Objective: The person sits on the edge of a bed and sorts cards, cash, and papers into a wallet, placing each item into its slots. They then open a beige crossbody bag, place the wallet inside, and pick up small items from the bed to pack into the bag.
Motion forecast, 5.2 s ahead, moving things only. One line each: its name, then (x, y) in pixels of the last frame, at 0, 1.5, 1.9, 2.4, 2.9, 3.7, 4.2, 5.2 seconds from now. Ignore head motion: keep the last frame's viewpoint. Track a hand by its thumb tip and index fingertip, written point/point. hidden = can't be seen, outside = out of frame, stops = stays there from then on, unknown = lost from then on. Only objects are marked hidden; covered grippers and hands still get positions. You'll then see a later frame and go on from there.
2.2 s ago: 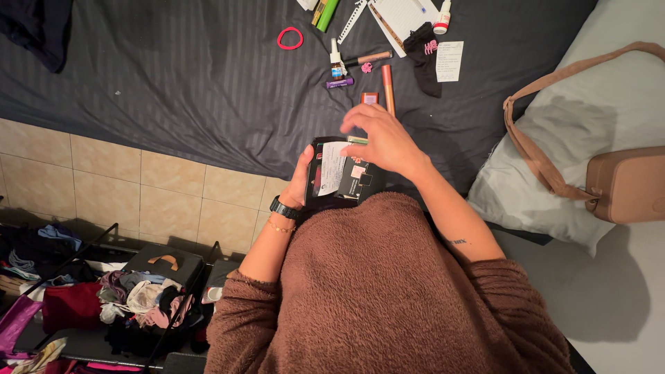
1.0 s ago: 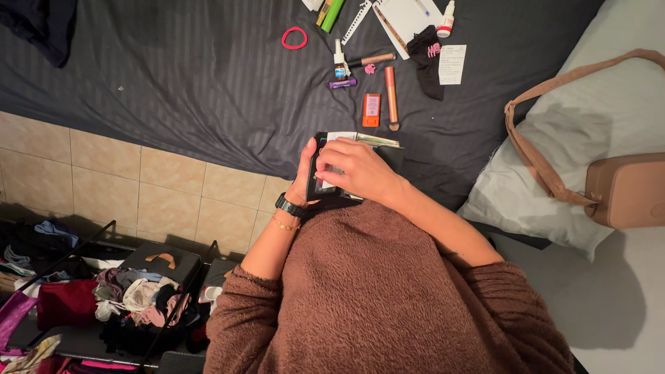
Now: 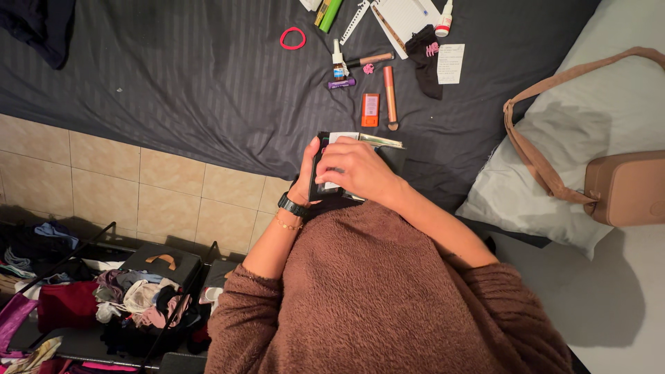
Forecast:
black and cream wallet: (355, 166) (341, 167) (330, 169) (342, 164) (356, 164) (361, 167) (355, 169) (378, 171)
white paper receipt: (334, 171) (322, 158) (311, 162) (323, 156) (344, 135) hidden hidden hidden
white paper receipt: (450, 63) (450, 63) (451, 65) (459, 52) (349, 143) (338, 161) (335, 160) (356, 180)
left hand: (313, 139)/(342, 149) (292, 144)/(327, 143) (283, 151)/(316, 150) (297, 144)/(327, 146) (318, 129)/(350, 138) (327, 133)/(355, 143) (323, 137)/(356, 140) (356, 184)/(365, 150)
right hand: (319, 179)/(324, 173) (402, 154)/(405, 161) (444, 72)/(459, 56) (455, 54)/(463, 53) (383, 138)/(377, 139) (351, 139)/(343, 142) (358, 161)/(366, 134) (377, 177)/(420, 148)

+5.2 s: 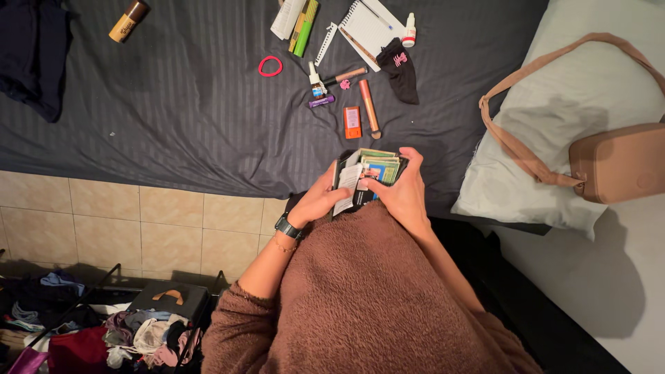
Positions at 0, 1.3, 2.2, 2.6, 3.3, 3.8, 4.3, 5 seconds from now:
black and cream wallet: (368, 177) (382, 172) (364, 167) (366, 166) (366, 167) (366, 162) (325, 169) (320, 163)
left hand: (349, 192)/(354, 159) (376, 181)/(365, 149) (359, 155)/(365, 147) (364, 159)/(367, 149) (361, 159)/(368, 151) (376, 165)/(369, 161) (332, 166)/(328, 158) (326, 160)/(322, 151)
right hand: (368, 183)/(405, 150) (382, 182)/(390, 162) (381, 174)/(383, 159) (379, 175)/(381, 164) (381, 176)/(382, 166) (381, 188)/(379, 176) (620, 170)/(602, 175) (612, 166)/(613, 159)

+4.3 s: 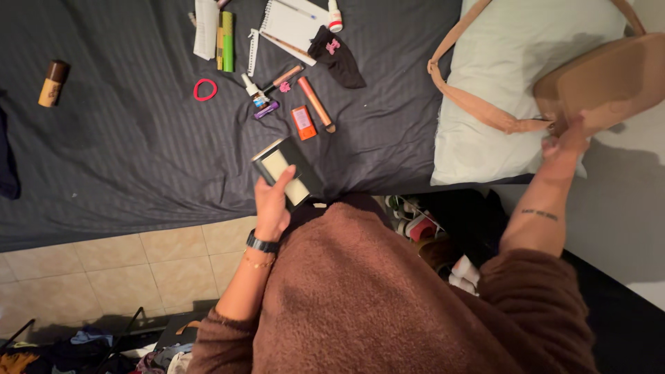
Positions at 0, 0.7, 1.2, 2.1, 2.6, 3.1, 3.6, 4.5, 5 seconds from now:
black and cream wallet: (286, 172) (277, 169) (243, 178) (207, 174) (327, 120) (295, 150) (274, 149) hidden hidden
beige crossbody bag: (603, 85) (597, 77) (411, 81) (277, 151) (266, 151) (268, 148) (266, 147) (284, 147) (283, 149)
left hand: (291, 167)/(287, 161) (282, 164)/(278, 155) (246, 171)/(242, 164) (210, 167)/(199, 158) (271, 145)/(271, 139) (267, 159)/(250, 117) (277, 161)/(256, 119) (286, 160)/(283, 126) (292, 165)/(289, 135)
right hand: (595, 94)/(581, 104) (586, 92)/(586, 84) (448, 136)/(474, 110) (332, 165)/(335, 141) (338, 139)/(345, 103) (328, 152)/(311, 133) (300, 152)/(280, 136) (292, 155)/(291, 142) (282, 149)/(280, 130)

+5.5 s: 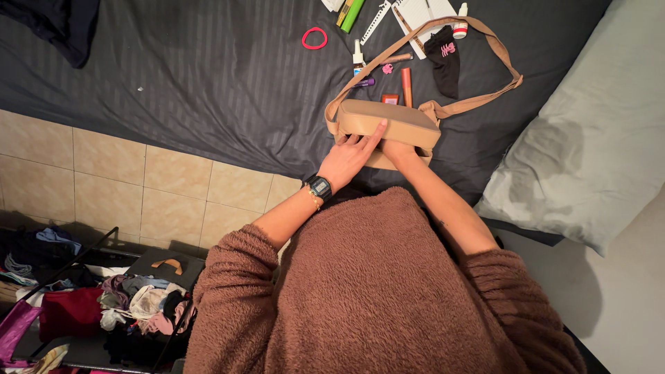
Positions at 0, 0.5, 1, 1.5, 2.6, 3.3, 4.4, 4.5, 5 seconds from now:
black and cream wallet: hidden hidden hidden hidden (371, 139) (275, 125) (329, 141) (329, 141) hidden
beige crossbody bag: (387, 133) (388, 133) (387, 132) (386, 131) (395, 135) (274, 102) (333, 129) (331, 126) (326, 129)
left hand: (362, 151)/(382, 119) (363, 148)/(380, 115) (361, 147)/(378, 114) (360, 142)/(376, 109) (369, 122)/(358, 100) (249, 132)/(221, 137) (315, 143)/(297, 125) stops
right hand: (369, 118)/(374, 100) (379, 120)/(386, 107) (377, 112)/(377, 106) (377, 118)/(376, 111) (405, 176)/(398, 167) (333, 143)/(331, 125) (354, 180)/(338, 156) (352, 181)/(333, 151) (403, 111)/(408, 93)

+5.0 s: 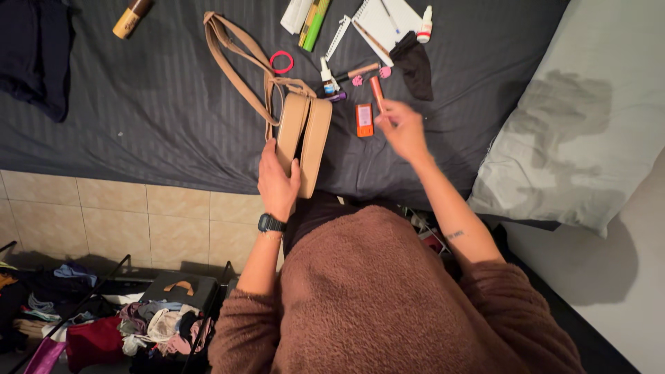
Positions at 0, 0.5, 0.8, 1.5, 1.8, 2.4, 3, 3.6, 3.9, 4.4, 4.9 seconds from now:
black cloth pouch: (414, 65) (406, 45) (408, 59) (388, 161) (384, 165) (386, 160) (382, 146) (381, 145) (391, 160) (377, 149) (375, 137)
left hand: (295, 161)/(272, 139) (294, 160)/(274, 142) (298, 152)/(275, 133) (373, 160)/(368, 151) (355, 164)/(349, 156) (385, 169)/(381, 148) (393, 176)/(401, 166) (389, 172)/(389, 167) (383, 170)/(388, 162) (361, 162)/(372, 147) (360, 154)/(370, 135)
right hand: (375, 116)/(377, 98) (400, 48)/(415, 20) (399, 71)/(415, 54) (404, 173)/(396, 161) (411, 160)/(410, 165) (389, 156)/(395, 153) (406, 166)/(406, 156) (396, 167)/(406, 157) (414, 163)/(409, 160) (438, 91)/(453, 72) outside

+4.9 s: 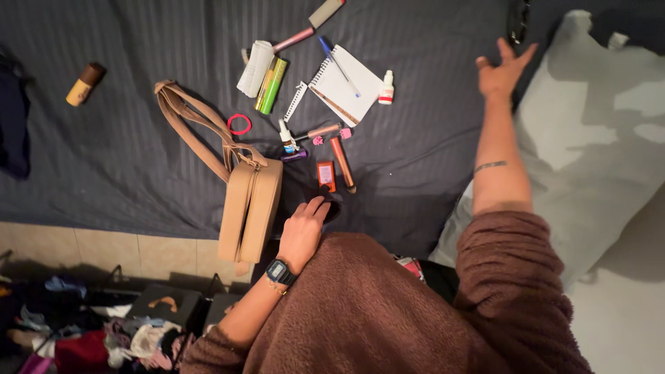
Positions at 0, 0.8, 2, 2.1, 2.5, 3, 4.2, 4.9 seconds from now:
black cloth pouch: (329, 209) (327, 216) (326, 240) (326, 243) (326, 239) (326, 231) (329, 237) (324, 234)
black sunglasses: (519, 21) (396, 159) (358, 255) (357, 256) (353, 251) (347, 251) (342, 246) (347, 238)
left hand: (315, 222)/(326, 203) (311, 226)/(324, 210) (332, 255)/(332, 229) (337, 256)/(332, 232) (331, 252)/(331, 230) (316, 241)/(331, 225) (329, 235)/(341, 212) (327, 237)/(330, 225)
right hand: (470, 45)/(500, 16) (395, 175)/(405, 177) (377, 269)/(382, 256) (373, 267)/(377, 251) (365, 263)/(372, 249) (368, 272)/(362, 270) (345, 260)/(348, 256) (338, 234)/(345, 220)

